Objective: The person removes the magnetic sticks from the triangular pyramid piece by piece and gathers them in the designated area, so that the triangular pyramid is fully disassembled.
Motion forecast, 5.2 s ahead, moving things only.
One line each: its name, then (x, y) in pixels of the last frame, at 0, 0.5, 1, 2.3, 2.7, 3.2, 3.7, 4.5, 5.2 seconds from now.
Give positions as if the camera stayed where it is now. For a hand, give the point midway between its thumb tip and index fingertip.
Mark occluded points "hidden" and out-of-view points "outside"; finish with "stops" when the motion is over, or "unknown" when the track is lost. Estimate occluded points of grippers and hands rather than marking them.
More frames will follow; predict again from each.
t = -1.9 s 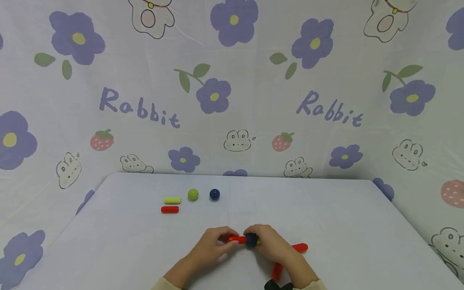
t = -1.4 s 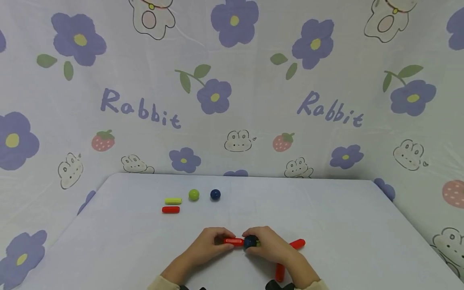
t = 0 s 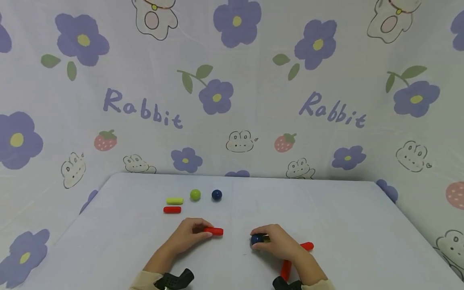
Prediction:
red magnetic stick: (214, 231) (197, 224) (173, 219) stops
dark blue magnetic ball: (257, 240) (255, 240) (255, 240) (255, 240) (256, 241) (252, 241) (243, 244) (235, 249) (221, 236)
red magnetic stick: (286, 270) (285, 269) (285, 269) (285, 269) (287, 266) (282, 267) (274, 270) (268, 273) (276, 270)
yellow magnetic stick: (266, 238) (265, 239) (265, 239) (266, 239) (268, 241) (266, 243) (258, 245) (250, 249) (258, 246)
red magnetic stick: (305, 247) (304, 246) (305, 246) (304, 245) (307, 243) (303, 242) (292, 241) (283, 241) (290, 238)
left hand: (220, 222) (204, 218) (181, 212) (177, 211) (176, 210) (198, 208) (235, 230) (242, 239) (231, 228)
right hand: (253, 231) (252, 232) (252, 232) (252, 232) (260, 234) (261, 236) (252, 238) (246, 241) (254, 238)

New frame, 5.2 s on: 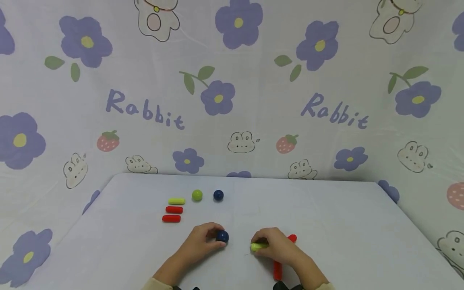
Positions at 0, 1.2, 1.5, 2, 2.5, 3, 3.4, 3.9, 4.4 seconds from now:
dark blue magnetic ball: (223, 237) (231, 217) (237, 203) (239, 197) stops
red magnetic stick: (278, 271) (276, 265) (278, 267) (280, 266) (279, 265) (266, 259) (253, 261) (243, 250) (241, 249)
yellow magnetic stick: (260, 246) (264, 242) (266, 243) (269, 243) (269, 243) (262, 238) (250, 240) (248, 236) (244, 238)
dark blue magnetic ball: hidden (280, 246) (282, 248) (285, 246) (284, 246) (275, 244) (264, 245) (259, 247) (256, 248)
red magnetic stick: (291, 239) hidden hidden hidden hidden hidden hidden (276, 259) hidden
left hand: (232, 229) (239, 211) (243, 197) (246, 190) (247, 191) (264, 238) (256, 254) (248, 244) (245, 242)
right hand: (255, 239) (275, 237) (277, 239) (280, 239) (280, 238) (271, 235) (259, 237) (257, 238) (255, 240)

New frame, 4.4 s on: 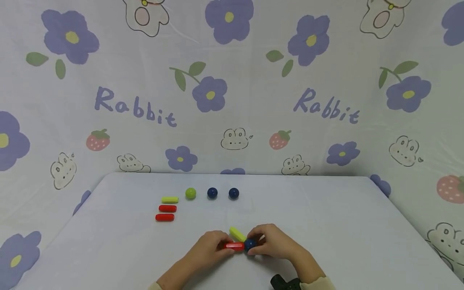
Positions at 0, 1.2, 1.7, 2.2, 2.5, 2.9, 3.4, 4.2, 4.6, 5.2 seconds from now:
red magnetic stick: (235, 246) (195, 241) (169, 233) (161, 229) stops
yellow magnetic stick: (238, 235) (242, 233) (243, 233) (243, 232) (243, 232) (242, 232) (242, 232) (231, 240) (225, 245) (225, 246)
dark blue magnetic ball: (250, 245) (255, 241) (255, 241) (255, 241) (254, 240) (255, 240) (255, 241) (245, 249) (239, 253) (238, 254)
red magnetic stick: hidden (265, 240) (266, 239) (267, 239) (267, 238) (266, 238) (266, 239) (256, 247) (251, 250) (251, 249)
left hand: (239, 239) (202, 233) (180, 224) (172, 222) (172, 221) (171, 220) (165, 215) (211, 221) (224, 234) (227, 236)
right hand: (249, 237) (253, 233) (253, 233) (253, 233) (253, 233) (253, 233) (253, 233) (243, 240) (238, 244) (238, 244)

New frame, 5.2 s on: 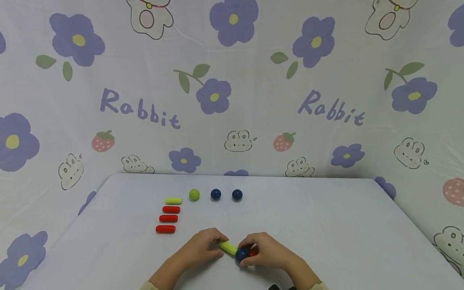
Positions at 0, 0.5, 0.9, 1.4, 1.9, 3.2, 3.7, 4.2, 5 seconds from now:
yellow magnetic stick: (228, 247) (228, 248) (227, 251) (224, 253) (182, 237) (161, 238) stops
dark blue magnetic ball: (242, 255) (244, 251) (244, 252) (242, 255) (251, 248) (251, 248) (251, 247) (241, 250) (233, 251)
red magnetic stick: (254, 251) (256, 249) (256, 250) (253, 251) (262, 245) (263, 245) (265, 248) (255, 251) (248, 253)
left hand: (231, 237) (232, 241) (231, 242) (223, 241) (190, 229) (169, 230) (181, 221) (235, 236) (240, 241)
right hand: (241, 246) (243, 242) (243, 243) (243, 244) (250, 238) (250, 238) (260, 240) (250, 243) (248, 245)

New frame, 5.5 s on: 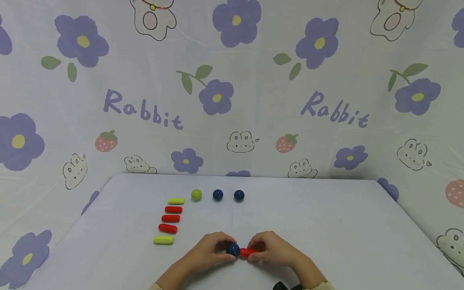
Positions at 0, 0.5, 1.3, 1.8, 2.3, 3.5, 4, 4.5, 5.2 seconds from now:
dark blue magnetic ball: (233, 251) (230, 250) (223, 234) (250, 214) (259, 200) (259, 194) stops
red magnetic stick: (249, 253) (249, 255) (258, 255) (268, 260) (281, 260) (286, 258) (268, 241) (255, 245) hidden
left hand: (240, 240) (235, 237) (231, 225) (255, 208) (263, 195) (264, 191) (261, 222) (255, 237) unknown
right hand: (250, 244) (251, 244) (260, 245) (270, 249) (282, 249) (287, 247) (269, 234) (258, 238) unknown

